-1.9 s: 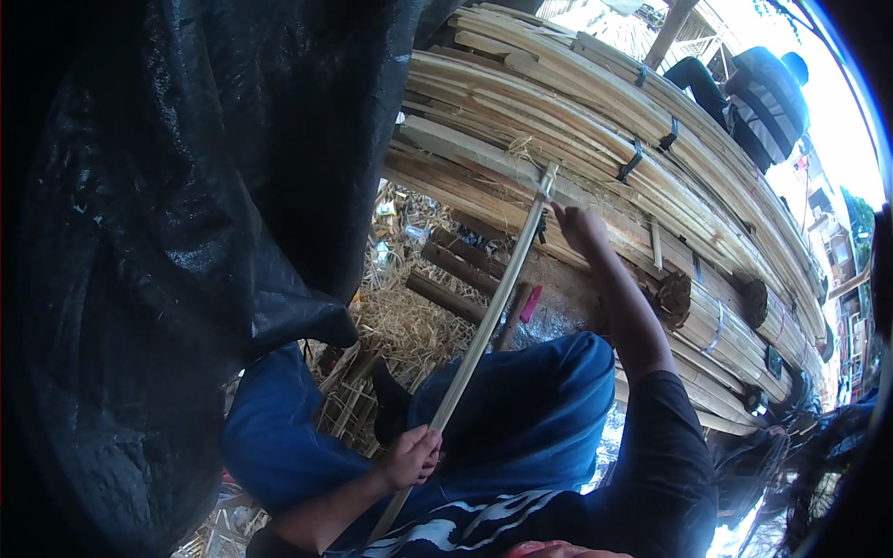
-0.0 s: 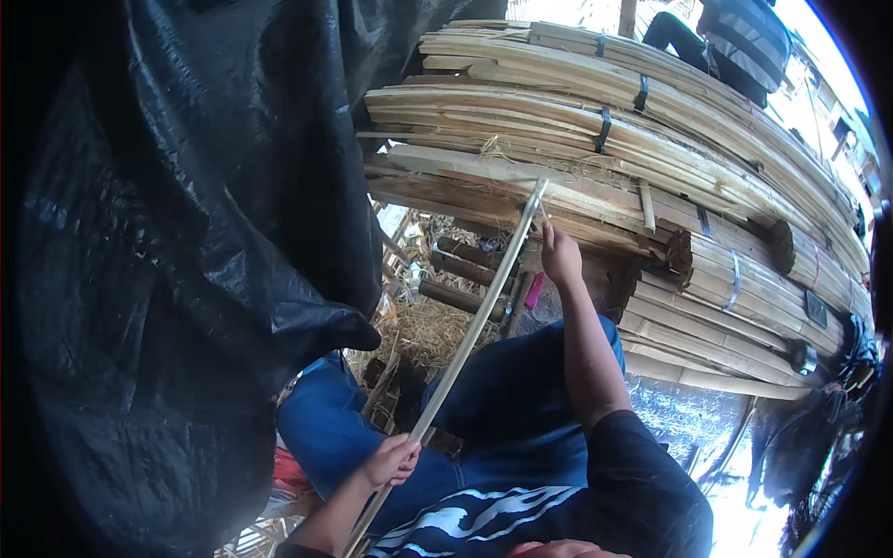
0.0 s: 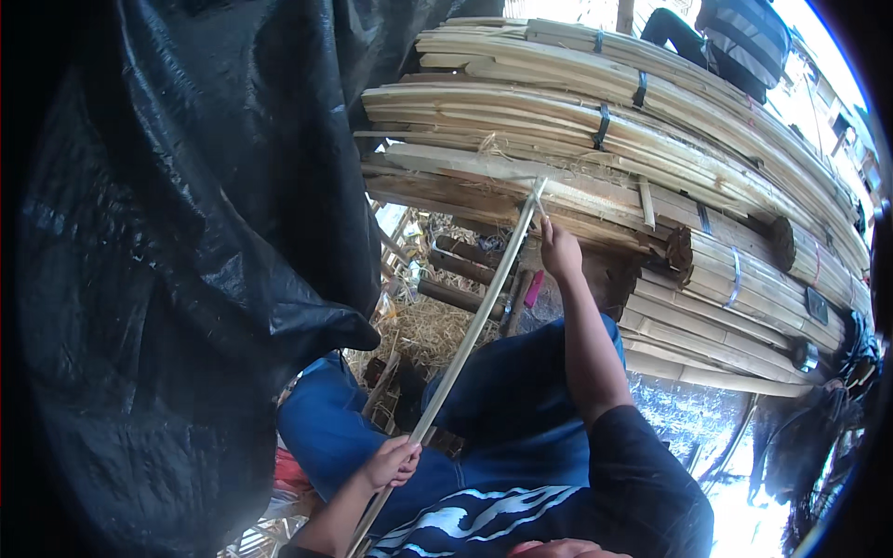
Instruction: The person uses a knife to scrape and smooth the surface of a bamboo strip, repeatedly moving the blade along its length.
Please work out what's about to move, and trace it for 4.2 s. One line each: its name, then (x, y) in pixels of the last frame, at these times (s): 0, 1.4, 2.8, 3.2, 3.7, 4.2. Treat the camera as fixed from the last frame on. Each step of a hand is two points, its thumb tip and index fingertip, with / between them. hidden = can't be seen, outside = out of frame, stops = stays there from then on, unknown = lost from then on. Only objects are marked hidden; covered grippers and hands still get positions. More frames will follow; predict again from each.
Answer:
long thin bamboo strip: (469, 339) (501, 355) (474, 354) (474, 343) (474, 346) (452, 329)
knife with pink handle: (540, 209) (564, 240) (547, 230) (554, 226) (561, 223) (566, 219)
left hand: (417, 442)/(414, 455) (427, 440)/(426, 453) (436, 459)/(425, 465) (433, 454)/(423, 460) (425, 463)/(420, 467) (428, 382)/(419, 348)
right hand: (544, 219)/(544, 234) (569, 251)/(568, 244) (551, 234)/(559, 253) (550, 229)/(558, 250) (561, 226)/(562, 246) (563, 224)/(562, 245)

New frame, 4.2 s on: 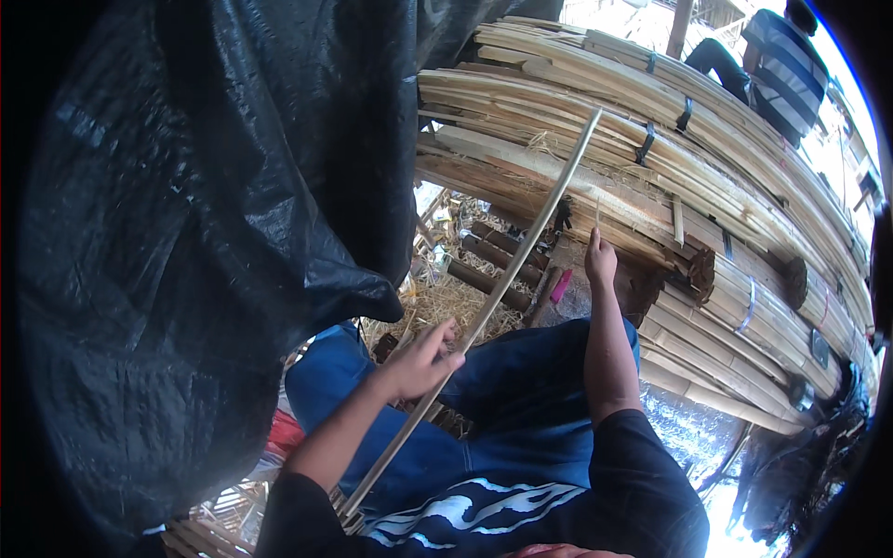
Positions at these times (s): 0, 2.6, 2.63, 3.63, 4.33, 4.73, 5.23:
knife with pink handle: (597, 223) (613, 260) (605, 276) (601, 307) (616, 322) (607, 314) (609, 312)
left hand: (452, 358)/(446, 324) (496, 395)/(514, 374) (497, 392)/(516, 371) (398, 348)/(406, 336) (429, 352)/(429, 343) (409, 345)/(414, 341) (412, 351)/(423, 336)
right hand: (594, 228)/(589, 248) (618, 276)/(627, 273) (607, 296)/(617, 291) (599, 333)/(610, 326) (613, 338)/(622, 335) stops

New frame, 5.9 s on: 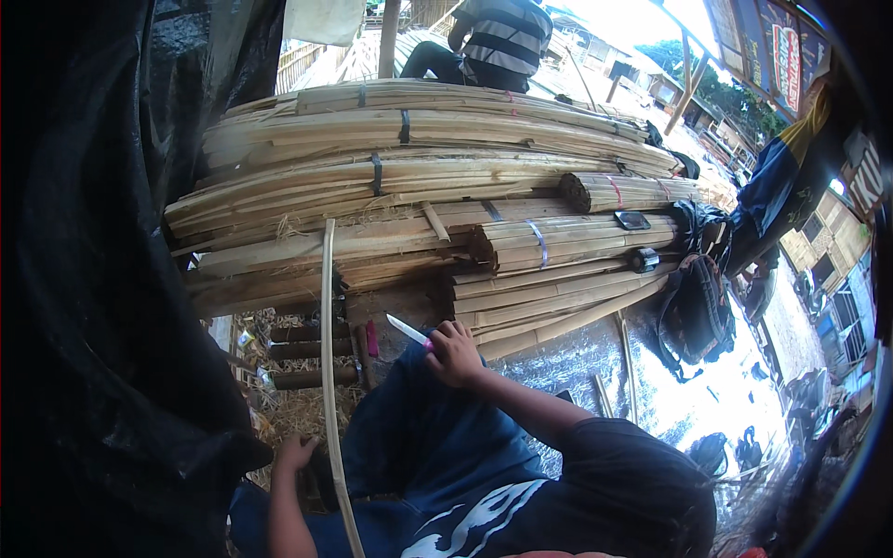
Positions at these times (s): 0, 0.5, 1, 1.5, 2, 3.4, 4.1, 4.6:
long thin bamboo strip: (328, 384) (328, 384) (328, 384) (321, 391) (324, 393) (325, 387) (323, 410) (325, 416)
knife with pink handle: (417, 336) (412, 334) (412, 334) (412, 334) (404, 335) (330, 414) (335, 425) (339, 404)
left hand: (309, 444)/(303, 443) (317, 432)/(321, 435) (323, 446)/(327, 449) (318, 432)/(322, 439) (331, 451)/(342, 454) (342, 452)/(342, 451) (342, 446)/(344, 450) (346, 444)/(348, 447)
right hand: (426, 355)/(430, 342) (423, 352)/(427, 339) (424, 352)/(428, 340) (423, 353)/(428, 339) (417, 353)/(419, 342) (343, 420)/(350, 414) (351, 423)/(361, 418) (353, 414)/(365, 411)

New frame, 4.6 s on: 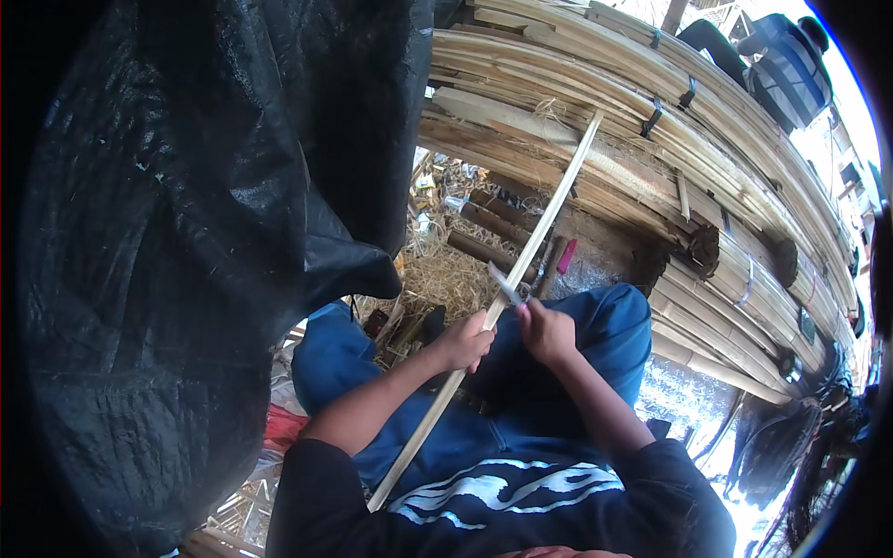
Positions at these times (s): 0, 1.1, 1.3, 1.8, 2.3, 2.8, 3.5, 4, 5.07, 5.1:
knife with pink handle: (512, 294) (520, 291) (501, 299) (495, 306) (498, 306) (497, 305) (497, 302) (498, 297) (486, 309) (485, 308)
left hand: (491, 332)/(489, 336) (491, 340)/(502, 335) (498, 331)/(509, 325) (513, 322)/(511, 330) (515, 319)/(513, 328) (515, 317)/(512, 328) (513, 317)/(513, 327) (517, 315)/(512, 325) (491, 348)/(497, 340) (492, 347)/(497, 339)
right hand: (519, 311)/(529, 316) (527, 309)/(535, 311) (514, 317)/(526, 321) (516, 324)/(528, 327) (517, 324)/(528, 326) (518, 322)/(530, 326) (516, 321)/(529, 324) (520, 318)/(533, 322) (498, 323)/(519, 330) (497, 324)/(518, 330)

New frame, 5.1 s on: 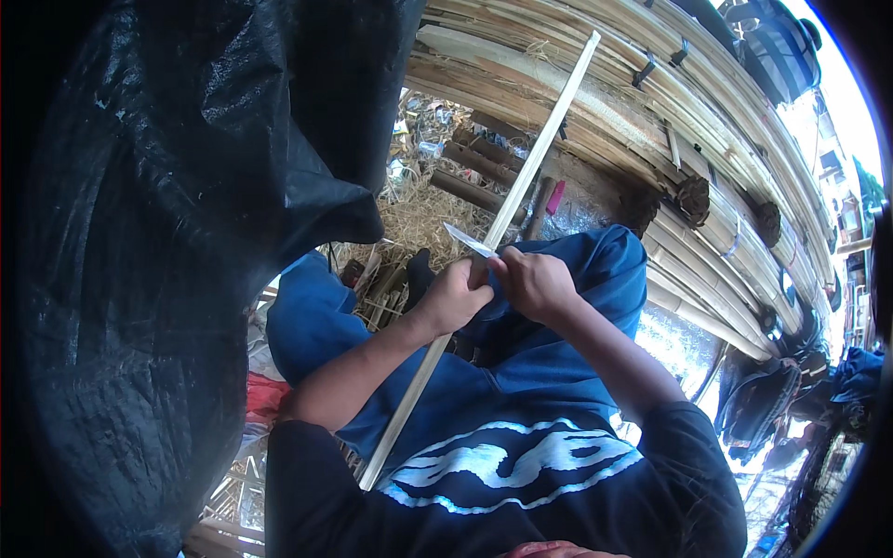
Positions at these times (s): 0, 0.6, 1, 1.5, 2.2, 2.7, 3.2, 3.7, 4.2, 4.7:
long thin bamboo strip: (490, 246) (491, 242) (474, 217) (502, 231) (510, 228) (517, 230) (540, 203) (573, 225) (590, 234) (586, 241)
knife with pink handle: (480, 247) (496, 247) (646, 195) (484, 241) (494, 243) (626, 200) (627, 199) (584, 243) stops
left hand: (488, 289)/(494, 280) (488, 290)/(484, 288) (472, 284)/(463, 282) (491, 291)/(491, 281) (499, 287)/(496, 282) (488, 312)/(482, 309) (473, 307)/(472, 307) (512, 296)/(511, 303) (549, 333)/(540, 298) (635, 515)/(652, 485)
right hand: (495, 263)/(516, 270) (511, 263)/(531, 261) (644, 212)/(638, 214) (499, 253)/(521, 254) (524, 253)/(531, 259) (633, 219)/(628, 229) (627, 214)/(621, 236) (577, 264)/(572, 264) (572, 259)/(583, 252) (573, 259)/(581, 255)

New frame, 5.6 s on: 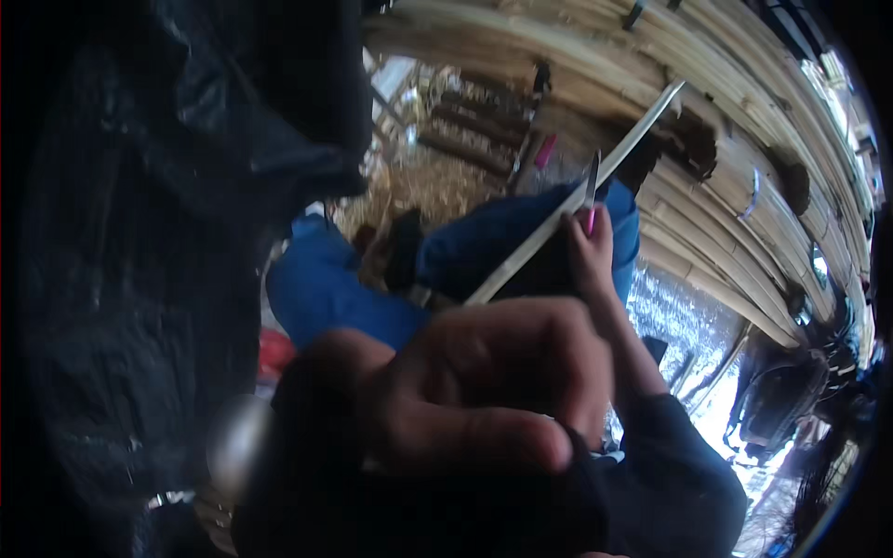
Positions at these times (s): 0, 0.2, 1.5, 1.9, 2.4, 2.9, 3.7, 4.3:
long thin bamboo strip: (547, 230) (515, 247) (560, 213) (525, 205) (500, 136) (492, 122) (502, 69) (481, 31)
knife with pink handle: (592, 195) (584, 190) (586, 198) (576, 166) (569, 102) (558, 91) (560, 95) (547, 102)
left hand: (546, 451)/(569, 430) (516, 527)/(518, 500) (501, 375)/(499, 362) (482, 268)/(492, 265) (463, 207)/(462, 192) (440, 205)/(446, 205) (411, 306)/(408, 314) (409, 191)/(425, 205)
right hand: (566, 215)/(578, 212) (563, 213)/(573, 211) (571, 218)/(580, 216) (551, 183)/(562, 179) (551, 100)/(551, 103) (562, 98)/(539, 111) (562, 92)/(540, 101) (548, 107)/(537, 120)

